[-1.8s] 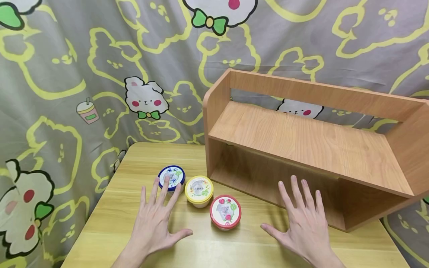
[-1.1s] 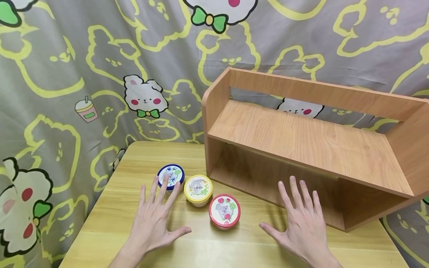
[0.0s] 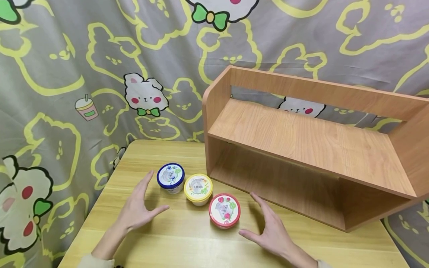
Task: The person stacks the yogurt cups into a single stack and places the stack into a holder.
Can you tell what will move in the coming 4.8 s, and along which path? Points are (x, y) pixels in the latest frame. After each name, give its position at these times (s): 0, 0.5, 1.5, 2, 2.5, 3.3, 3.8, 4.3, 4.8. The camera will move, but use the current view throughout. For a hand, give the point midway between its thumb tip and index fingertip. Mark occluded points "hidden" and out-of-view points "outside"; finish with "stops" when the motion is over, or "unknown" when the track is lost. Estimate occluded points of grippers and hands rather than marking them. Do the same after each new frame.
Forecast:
yogurt cup with blue lid: (171, 178) (171, 178) (171, 178) (171, 178) (171, 178) (165, 178) (161, 177) (160, 174) (173, 177)
left hand: (160, 189) (155, 185) (164, 178) (166, 179) (167, 179) (160, 179) (155, 177) (155, 175) (169, 179)
right hand: (246, 214) (236, 215) (229, 213) stops

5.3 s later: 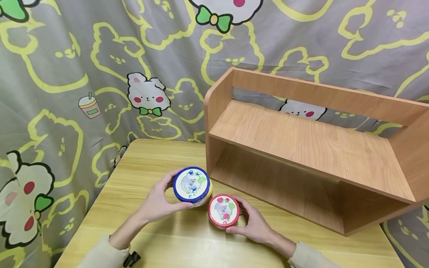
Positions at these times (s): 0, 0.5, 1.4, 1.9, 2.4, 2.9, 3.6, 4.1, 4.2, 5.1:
yogurt cup with blue lid: (192, 187) (211, 195) (224, 201) (226, 202) stops
yogurt cup with yellow lid: (210, 191) (210, 191) (210, 191) (210, 191) (210, 191) (198, 190) (198, 189) (195, 189) (195, 188) (188, 181)
yogurt cup with red lid: (223, 212) (226, 215) (224, 223) stops
left hand: (189, 188) (209, 195) (221, 202) (220, 202) (200, 191) (193, 186) (194, 190) (192, 189) (191, 189) (181, 182)

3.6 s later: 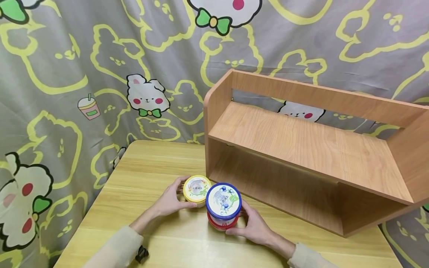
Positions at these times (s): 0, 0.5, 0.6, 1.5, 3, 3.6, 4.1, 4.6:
yogurt cup with yellow lid: (197, 191) (194, 190) (194, 189) (186, 183) (203, 176) (219, 185) (224, 189) (224, 190)
left hand: (193, 192) (191, 191) (191, 190) (180, 184) (197, 177) (213, 184) (219, 188) (219, 188)

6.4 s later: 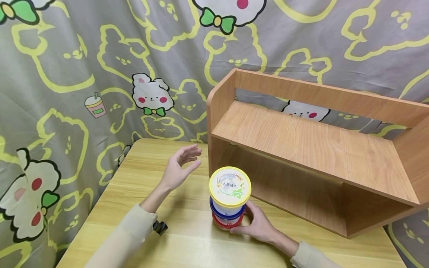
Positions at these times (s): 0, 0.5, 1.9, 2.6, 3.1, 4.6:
yogurt cup with blue lid: (228, 213) (229, 214) (237, 209) (240, 204) (247, 188) (258, 131)
yogurt cup with yellow lid: (230, 190) (231, 191) (240, 182) (245, 173) (256, 153) (271, 81)
yogurt cup with red lid: (227, 225) (228, 225) (234, 224) (236, 220) (244, 205) (250, 156)
left hand: (199, 154) (204, 147) (211, 146) stops
right hand: (232, 216) (234, 217) (240, 216) (245, 210) (252, 198) (261, 143)

